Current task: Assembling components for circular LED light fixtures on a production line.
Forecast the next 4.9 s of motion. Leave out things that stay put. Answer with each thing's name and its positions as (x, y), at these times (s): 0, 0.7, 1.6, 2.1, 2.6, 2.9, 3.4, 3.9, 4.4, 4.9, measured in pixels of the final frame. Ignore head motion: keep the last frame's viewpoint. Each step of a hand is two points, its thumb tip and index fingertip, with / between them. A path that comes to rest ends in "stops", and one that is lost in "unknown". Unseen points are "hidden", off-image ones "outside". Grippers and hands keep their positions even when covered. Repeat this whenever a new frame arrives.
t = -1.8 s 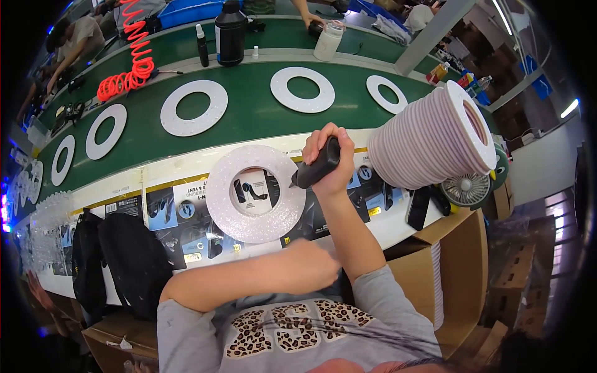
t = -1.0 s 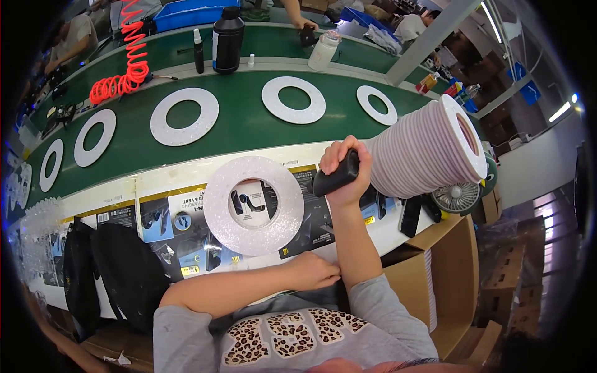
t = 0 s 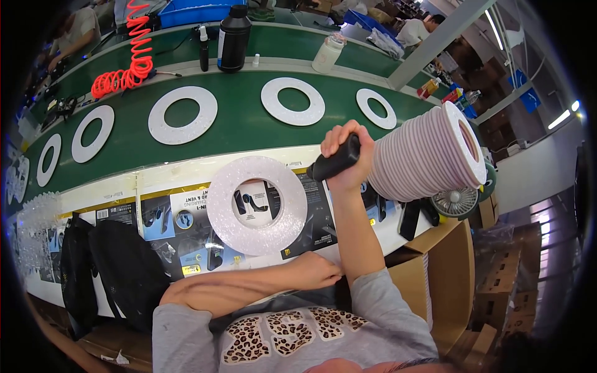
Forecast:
black glue squeeze bottle with nozzle: (336, 160) (320, 150) (310, 152) (306, 152) (306, 152) (308, 151) (281, 143) (282, 141) (269, 140) (268, 141)
left hand: (337, 279)/(329, 277) (337, 279)/(330, 276) (282, 98)/(299, 105) (315, 102)/(325, 126) (312, 102)/(322, 125) (316, 99)/(326, 125) (285, 89)/(296, 113) (286, 93)/(296, 114) (270, 87)/(287, 111) (267, 89)/(282, 112)
right hand: (364, 129)/(344, 142) (342, 115)/(326, 132) (332, 114)/(313, 133) (326, 117)/(307, 105) (325, 118)/(299, 112) (324, 118)/(304, 103) (299, 105)/(275, 96) (296, 104)/(275, 104) (284, 104)/(261, 96) (282, 104)/(260, 100)

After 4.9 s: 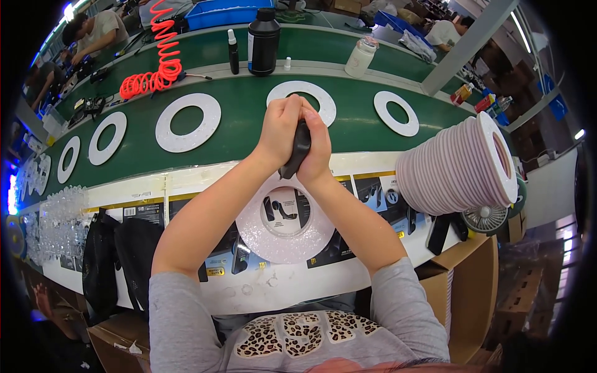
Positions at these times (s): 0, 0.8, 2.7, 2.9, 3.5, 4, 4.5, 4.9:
black glue squeeze bottle with nozzle: (298, 150) (298, 133) (292, 147) (261, 151) (251, 152) (247, 160) (243, 164) (245, 166)
left hand: (297, 97)/(313, 121) (301, 86)/(311, 107) (301, 79)/(321, 111) (264, 89)/(288, 117) (246, 98)/(272, 123) (243, 98)/(268, 126) (234, 110)/(261, 134) (239, 110)/(264, 134)
right hand: (312, 113)/(290, 108) (311, 99)/(291, 92) (308, 101)/(278, 117) (274, 108)/(244, 114) (259, 114)/(237, 121) (254, 120)/(228, 124) (256, 120)/(233, 128) (254, 124)/(234, 125)

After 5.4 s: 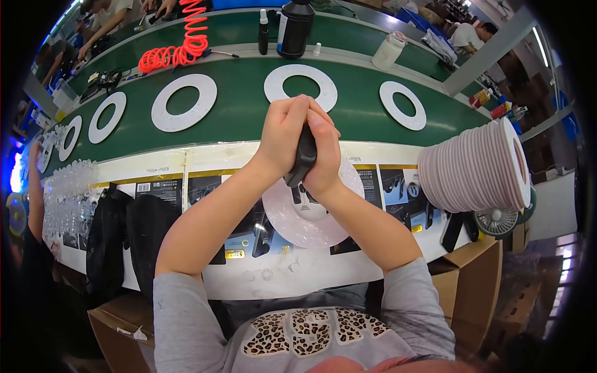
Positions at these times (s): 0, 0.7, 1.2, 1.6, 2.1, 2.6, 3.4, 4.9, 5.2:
black glue squeeze bottle with nozzle: (303, 156) (303, 148) (303, 141) (304, 139) (345, 126) (361, 136) (249, 105) (385, 129) (383, 151)
left hand: (306, 96)/(326, 124) (306, 90)/(327, 118) (307, 87)/(327, 112) (310, 87)/(328, 113) (325, 99)/(315, 103) (356, 182)/(362, 114) (264, 93)/(266, 82) (326, 147)/(323, 112) (281, 101)/(285, 83)
right hand: (317, 118)/(288, 114) (318, 108)/(290, 106) (316, 106)/(293, 110) (319, 105)/(295, 110) (383, 113)/(367, 112) (375, 131)/(365, 118) (311, 242)/(313, 222) (392, 148)/(391, 134) (390, 150)/(394, 137)

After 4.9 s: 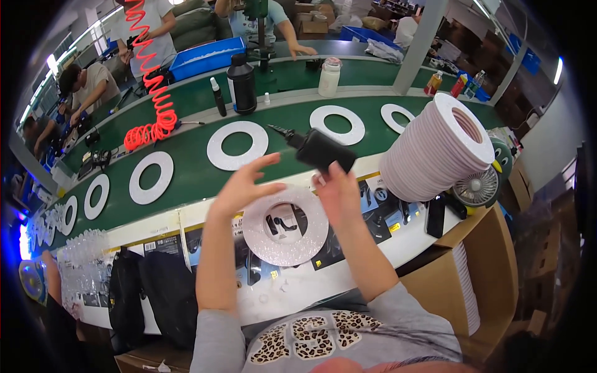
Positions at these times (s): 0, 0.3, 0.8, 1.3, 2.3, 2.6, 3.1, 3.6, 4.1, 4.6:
black glue squeeze bottle with nozzle: (322, 151) (328, 169) (288, 163) (259, 182) (271, 180) (262, 176) (250, 186) stops
left hand: (278, 181)/(272, 154) (232, 156)/(234, 141) (294, 199)/(278, 160) (267, 213)/(265, 179) (273, 200)/(274, 183) (268, 195)/(258, 171) (249, 205)/(241, 187) (250, 209)/(243, 195) stops
right hand: (331, 164)/(330, 153) (332, 167)/(335, 155) (277, 174)/(286, 152) (262, 214)/(251, 167) (267, 198)/(266, 164) (255, 199)/(259, 163) (246, 203)/(249, 177) (246, 203)/(250, 181) stops

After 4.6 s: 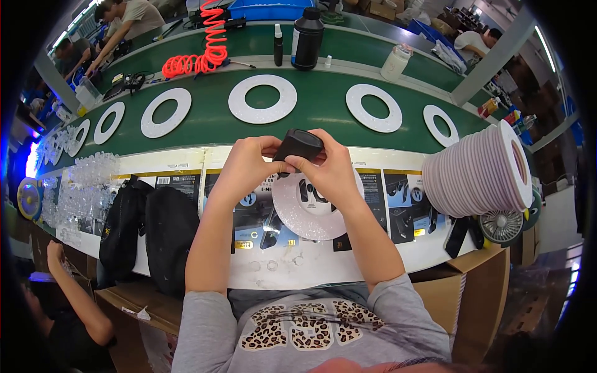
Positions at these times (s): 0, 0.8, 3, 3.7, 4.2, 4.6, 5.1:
black glue squeeze bottle with nozzle: (298, 148) (303, 144) (313, 155) (337, 138) (336, 139) (347, 138) (344, 139)
left hand: (289, 169)/(284, 152) (293, 156)/(289, 142) (301, 171)/(296, 155) (329, 151)/(324, 135) (326, 150)/(322, 136) (338, 151)/(332, 135) (336, 150)/(330, 136)
right hand: (291, 162)/(299, 141) (296, 153)/(304, 135) (306, 168)/(313, 150) (330, 145)/(340, 130) (329, 146)/(339, 132) (339, 145)/(350, 130) (338, 145)/(348, 131)

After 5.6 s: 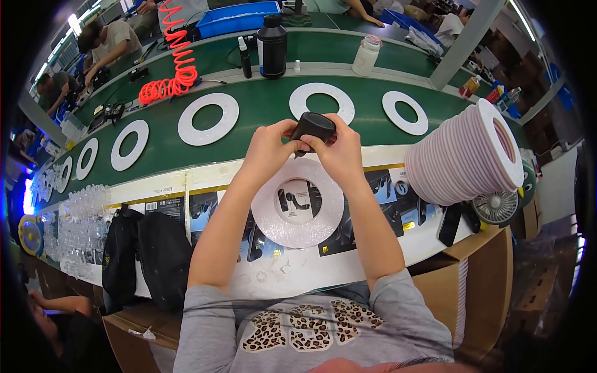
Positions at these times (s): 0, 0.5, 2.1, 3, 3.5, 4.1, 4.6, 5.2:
black glue squeeze bottle with nozzle: (312, 131) (310, 131) (332, 144) (338, 155) (350, 149) (350, 150) (365, 164) (365, 167)
left hand: (305, 146)/(299, 131) (303, 144)/(298, 132) (319, 158)/(317, 141) (324, 164)/(325, 152) (336, 158)/(337, 145) (336, 157)/(337, 145) (351, 175)/(351, 159) (349, 177)/(351, 164)
right hand: (305, 139)/(314, 124) (304, 138)/(313, 125) (324, 155)/(333, 136) (333, 160)/(340, 146) (343, 156)/(352, 142) (343, 153)/(354, 142) (360, 171)/(369, 156) (360, 175)/(368, 162)

